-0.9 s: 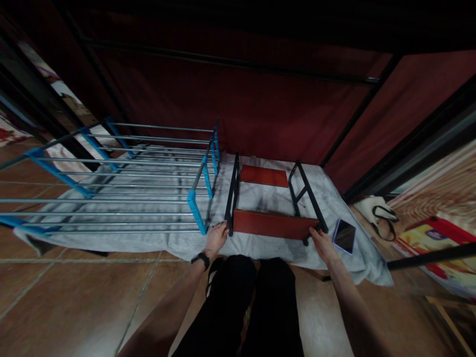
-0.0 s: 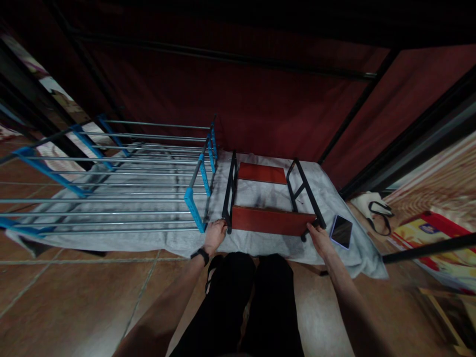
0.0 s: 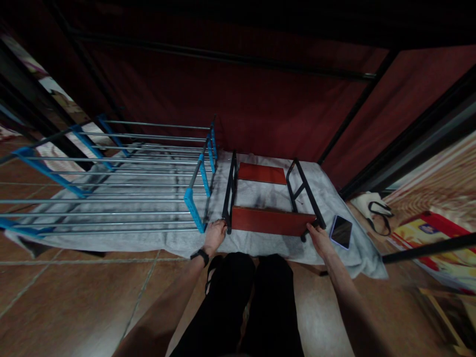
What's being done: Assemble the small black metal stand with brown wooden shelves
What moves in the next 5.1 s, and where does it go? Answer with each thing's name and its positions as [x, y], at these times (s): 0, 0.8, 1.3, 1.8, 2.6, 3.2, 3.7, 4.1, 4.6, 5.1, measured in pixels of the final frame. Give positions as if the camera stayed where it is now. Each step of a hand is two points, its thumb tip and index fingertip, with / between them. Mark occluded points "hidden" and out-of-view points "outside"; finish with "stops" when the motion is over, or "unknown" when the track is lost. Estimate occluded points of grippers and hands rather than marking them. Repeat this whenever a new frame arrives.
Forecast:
left hand: [225, 228]/[226, 227] [224, 228]/[227, 227] [225, 229]/[227, 227] [225, 229]/[227, 227] [225, 228]/[227, 227] [225, 229]/[227, 230] [216, 226]/[221, 222] [217, 225]/[221, 222] [217, 214]/[214, 215] [224, 207]/[220, 208]
right hand: [307, 224]/[306, 222] [307, 224]/[307, 219] [307, 224]/[308, 219] [307, 225]/[308, 223] [307, 225]/[308, 218] [310, 223]/[309, 216] [310, 223]/[310, 218] [310, 223]/[318, 208] [313, 224]/[315, 209] [310, 224]/[307, 216]

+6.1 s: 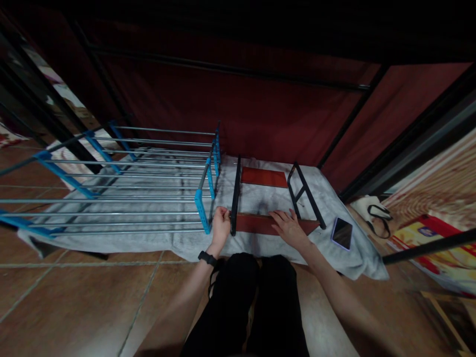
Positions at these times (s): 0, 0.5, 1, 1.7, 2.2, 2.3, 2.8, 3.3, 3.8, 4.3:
black metal stand with brown wooden shelves: [269, 201] [267, 202] [263, 202] [259, 202] [261, 202] [261, 202] [264, 201] [267, 202] stops
left hand: [227, 212]/[227, 213] [226, 218]/[231, 217] [222, 221]/[231, 214] [222, 220]/[232, 215] [228, 215]/[235, 214] [228, 214]/[236, 211] [229, 214]/[238, 208] [228, 216]/[238, 205] [231, 210]/[230, 214] [233, 211]/[231, 209]
right hand: [275, 225]/[267, 214] [267, 222]/[260, 215] [265, 223]/[259, 216] [263, 222]/[258, 214] [254, 221]/[248, 213] [252, 220]/[244, 212] [251, 218]/[240, 211] [242, 217]/[237, 213] stops

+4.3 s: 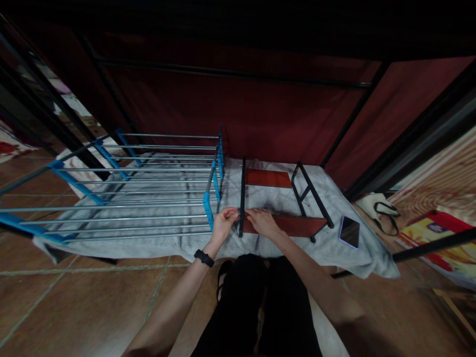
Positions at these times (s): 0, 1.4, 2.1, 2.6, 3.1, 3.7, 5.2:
right hand: [249, 218]/[244, 215] [249, 218]/[245, 215] [249, 217]/[245, 215] [252, 218]/[247, 211] [257, 220]/[253, 214] stops

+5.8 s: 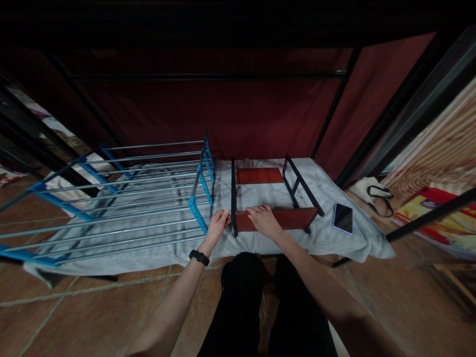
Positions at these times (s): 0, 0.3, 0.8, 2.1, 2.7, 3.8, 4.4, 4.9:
left hand: [231, 210]/[230, 218] [233, 209]/[229, 218] [231, 209]/[229, 219] [232, 208]/[229, 218] [232, 210]/[230, 219] [249, 209]/[246, 204] [311, 211]/[313, 207] [317, 211]/[320, 201]
right hand: [250, 216]/[246, 212] [250, 216]/[246, 212] [251, 217]/[246, 212] [252, 217]/[247, 212] [255, 217]/[249, 209] [328, 237]/[323, 227] [323, 223]/[317, 221] [328, 211]/[324, 210]

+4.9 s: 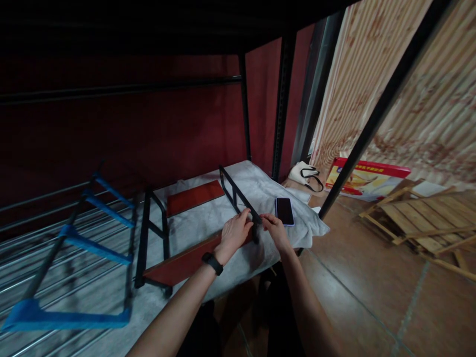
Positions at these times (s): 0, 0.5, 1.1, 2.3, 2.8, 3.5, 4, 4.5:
black metal stand with brown wooden shelves: [199, 227] [200, 225] [201, 225] [202, 225] [202, 225] [203, 225] [206, 224] [209, 224]
left hand: [250, 224]/[252, 211] [247, 224]/[251, 210] [250, 222]/[249, 220] stops
right hand: [262, 219]/[260, 218] [258, 216]/[253, 218] [256, 212]/[257, 214] [258, 214]/[254, 214] [258, 214]/[255, 217] [257, 211]/[257, 220] stops

